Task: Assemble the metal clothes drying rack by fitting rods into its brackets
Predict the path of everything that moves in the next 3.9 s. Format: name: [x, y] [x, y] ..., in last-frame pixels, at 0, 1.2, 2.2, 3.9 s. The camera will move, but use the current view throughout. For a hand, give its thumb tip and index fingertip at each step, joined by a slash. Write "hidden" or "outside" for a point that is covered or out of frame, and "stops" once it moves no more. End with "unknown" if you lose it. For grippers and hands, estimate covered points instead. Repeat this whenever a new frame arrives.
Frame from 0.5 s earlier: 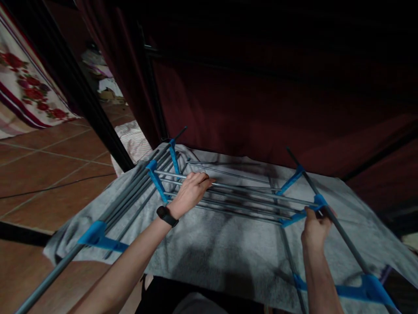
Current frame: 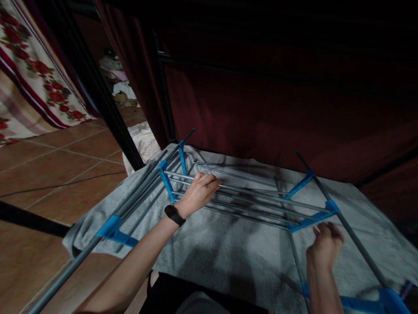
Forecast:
left hand: [218, 188]/[224, 184] [173, 157]/[176, 168] unknown
right hand: [314, 225]/[321, 226] [269, 195]/[267, 195] [271, 197]/[271, 201] [272, 198]/[268, 195]

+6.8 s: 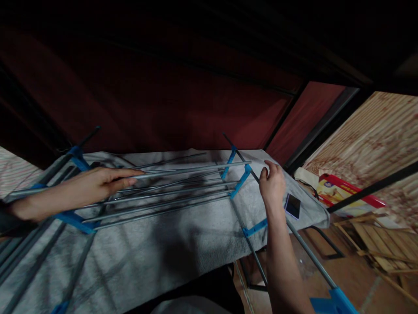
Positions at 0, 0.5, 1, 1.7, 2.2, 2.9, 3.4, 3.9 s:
thin gray metal rod: [157, 174] [154, 184] [158, 183] [159, 185] [159, 186] [159, 186] [160, 184] [163, 183]
left hand: [136, 183]/[141, 176] [133, 188]/[137, 183] [139, 187]/[142, 183] [140, 190]/[144, 185] [141, 190]/[145, 186] [141, 193]/[146, 189] [141, 191]/[144, 190] [145, 187]/[152, 186]
right hand: [260, 170]/[258, 165] [251, 173]/[247, 169] [252, 176]/[248, 168] [253, 176]/[249, 168] [253, 176]/[249, 168] [253, 176]/[250, 168] [253, 176]/[249, 168] [240, 177]/[239, 168]

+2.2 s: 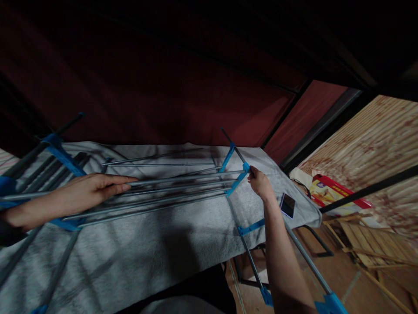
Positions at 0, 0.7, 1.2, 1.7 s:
right hand: [251, 176]/[247, 167] [251, 176]/[248, 167] [251, 176]/[247, 167] [238, 176]/[237, 167]

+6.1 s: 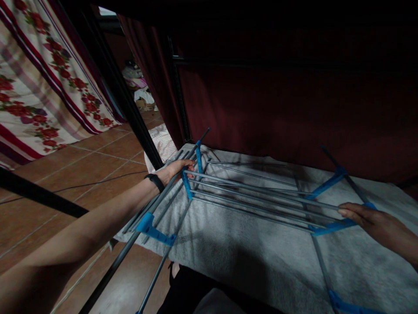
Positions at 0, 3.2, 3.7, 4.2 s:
left hand: [195, 163]/[193, 167] [196, 171]/[197, 168] stops

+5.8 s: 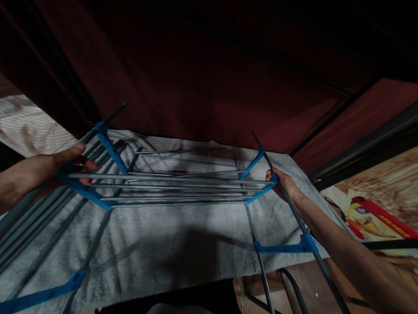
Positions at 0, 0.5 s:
thin gray metal rod: [180, 180] [189, 179]

